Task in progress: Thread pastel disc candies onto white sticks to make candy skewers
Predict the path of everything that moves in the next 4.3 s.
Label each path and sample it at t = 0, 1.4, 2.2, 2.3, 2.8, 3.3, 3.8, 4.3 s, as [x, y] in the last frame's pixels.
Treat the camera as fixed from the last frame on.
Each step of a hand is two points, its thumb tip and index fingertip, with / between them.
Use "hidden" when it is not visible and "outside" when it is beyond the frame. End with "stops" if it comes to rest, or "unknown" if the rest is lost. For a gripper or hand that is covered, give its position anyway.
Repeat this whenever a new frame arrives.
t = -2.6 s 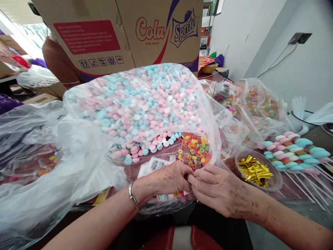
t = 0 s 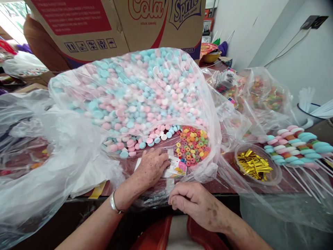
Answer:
pastel candy skewer: hidden hidden hidden hidden [230, 162] [218, 172] [206, 173] [194, 174]
clear printed candy wrapper: [172, 167] [206, 172] [214, 166] [208, 167] [187, 172] [187, 175] [191, 178] [187, 180]
left hand: [167, 161]/[165, 166] [194, 170]/[185, 175] [196, 168]/[188, 178] [193, 165]/[186, 176] [183, 166]/[177, 176] [186, 171]/[176, 181] [194, 190]/[192, 189] [193, 189]/[190, 180]
right hand: [173, 201]/[172, 211] [207, 163]/[212, 178] [311, 169]/[304, 171] [321, 171]/[311, 171] [278, 174]/[267, 167] [261, 172]/[249, 169] [244, 170]/[235, 171] [226, 164]/[226, 173]

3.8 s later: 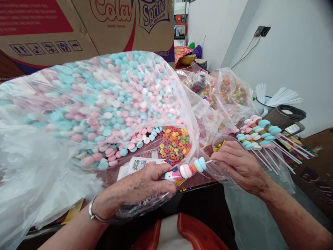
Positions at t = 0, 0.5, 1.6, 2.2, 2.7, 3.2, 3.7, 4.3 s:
pastel candy skewer: [186, 170] [177, 173] [166, 190] [167, 189] [166, 182] [159, 197] [157, 194] [175, 177]
clear printed candy wrapper: [164, 178] [164, 180] [164, 194] [165, 194] [165, 185] [157, 201] [155, 197] [176, 178]
left hand: [176, 189]/[175, 188] [177, 188]/[175, 179] [186, 190]/[182, 181] [174, 159]/[173, 171] [173, 162]/[170, 168] [174, 173]/[179, 187] [176, 176]/[171, 191] [178, 180]/[178, 186]
right hand: [218, 161]/[211, 163] [202, 158]/[204, 167] [180, 175]/[186, 179] [181, 160]/[175, 148] [174, 166]/[173, 168] [178, 172]/[173, 176] [183, 182]/[172, 172] [209, 161]/[207, 166]

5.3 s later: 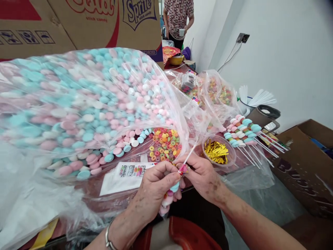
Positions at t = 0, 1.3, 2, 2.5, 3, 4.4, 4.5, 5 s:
pastel candy skewer: [170, 193] hidden [138, 158] hidden hidden hidden hidden hidden
clear printed candy wrapper: [168, 197] hidden [136, 155] hidden hidden hidden hidden hidden
clear printed candy wrapper: [131, 172] [131, 172] [131, 172] [131, 172] [131, 172] [151, 190] [151, 191] [165, 180]
gold twist tie: [180, 174] hidden [145, 172] hidden hidden hidden hidden hidden
left hand: [181, 172]/[178, 180] [161, 168]/[164, 173] [133, 170]/[137, 178] unknown
right hand: [181, 165]/[177, 171] [170, 168]/[169, 172] [144, 170]/[146, 176] [123, 232]/[119, 245] [134, 243]/outside [169, 176]/[172, 186] [170, 175]/[177, 187] [225, 150]/[219, 146]

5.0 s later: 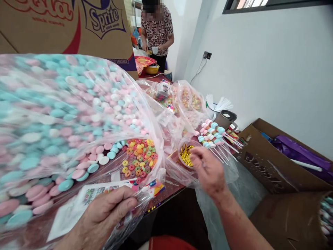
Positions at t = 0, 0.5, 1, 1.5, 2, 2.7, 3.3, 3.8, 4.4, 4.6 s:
clear printed candy wrapper: [136, 201] [133, 198] [126, 202] [114, 209] [119, 205] [118, 208] [119, 229] [115, 246] [118, 243] [108, 249]
pink and blue candy skewer: hidden [213, 143] [212, 144] [169, 174] [168, 177] [166, 187] [156, 196] [155, 200] [146, 215] [146, 207]
left hand: [134, 199]/[131, 214] [136, 197]/[133, 211] [126, 197]/[125, 209] [119, 201]/[118, 214] [120, 201]/[119, 216] [123, 202]/[117, 221] [138, 229]/[132, 227] [138, 245]/[138, 229] outside/[136, 243] outside/[141, 224]
right hand: [194, 157]/[190, 154] [213, 150]/[211, 152] [223, 157]/[220, 154] [196, 172]/[188, 170] [195, 172]/[186, 171] [190, 176]/[184, 178] [180, 174]/[181, 182] [179, 176]/[183, 186] [170, 187]/[178, 195] [171, 187]/[174, 194]

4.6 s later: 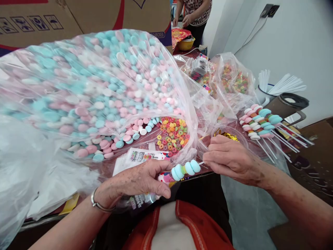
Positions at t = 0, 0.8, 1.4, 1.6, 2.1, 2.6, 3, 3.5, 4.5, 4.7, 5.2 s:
clear printed candy wrapper: [152, 191] [147, 210] [153, 195] [154, 206] [156, 200] [155, 195] [155, 195] [162, 188] [150, 205] [156, 197] [163, 186]
pink and blue candy skewer: [180, 172] [175, 187] [174, 185] [172, 192] [167, 192] [165, 187] [167, 185] [170, 183] [165, 190] [169, 187] [172, 181]
left hand: [175, 201]/[175, 184] [188, 213]/[183, 194] [167, 212]/[167, 195] [164, 235]/[163, 213] [172, 207]/[173, 192] [175, 207]/[170, 193] [173, 207]/[176, 184] [174, 198]/[174, 181] [175, 203]/[176, 194] [180, 210]/[175, 192] [181, 198]/[179, 179]
right hand: [206, 162]/[208, 169] [197, 171]/[201, 180] [200, 170]/[202, 177] [198, 173]/[196, 176] [184, 178]/[191, 188] [184, 174]/[190, 181] [188, 168]/[196, 176] [189, 172]/[198, 177] [189, 169]/[193, 172] [190, 171]/[198, 179] [191, 165]/[201, 173]

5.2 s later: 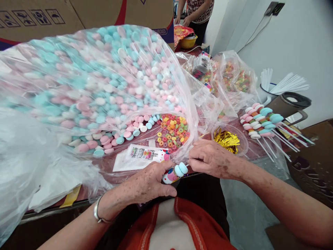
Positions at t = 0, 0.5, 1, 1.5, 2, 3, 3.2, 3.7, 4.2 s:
clear printed candy wrapper: [162, 182] [157, 196] [162, 195] [162, 194] [162, 183] [154, 198] [154, 196] [154, 193] [180, 172]
pink and blue candy skewer: [171, 176] [168, 186] [164, 192] [164, 191] [162, 182] [157, 194] [156, 193] [157, 190] [180, 172]
left hand: [179, 194]/[178, 175] [183, 211]/[177, 190] [188, 196]/[187, 176] [182, 165]/[179, 175] [170, 156]/[171, 168] [172, 171]/[178, 183] [174, 175]/[176, 188] [178, 173]/[168, 189] [176, 176]/[176, 183]
right hand: [190, 162]/[199, 169] [184, 173]/[193, 176] [184, 168]/[181, 171] [183, 168]/[186, 171] [175, 157]/[175, 161] [177, 170]/[170, 174] [177, 166]/[173, 172] [177, 183]/[168, 172] [198, 157]/[199, 165]

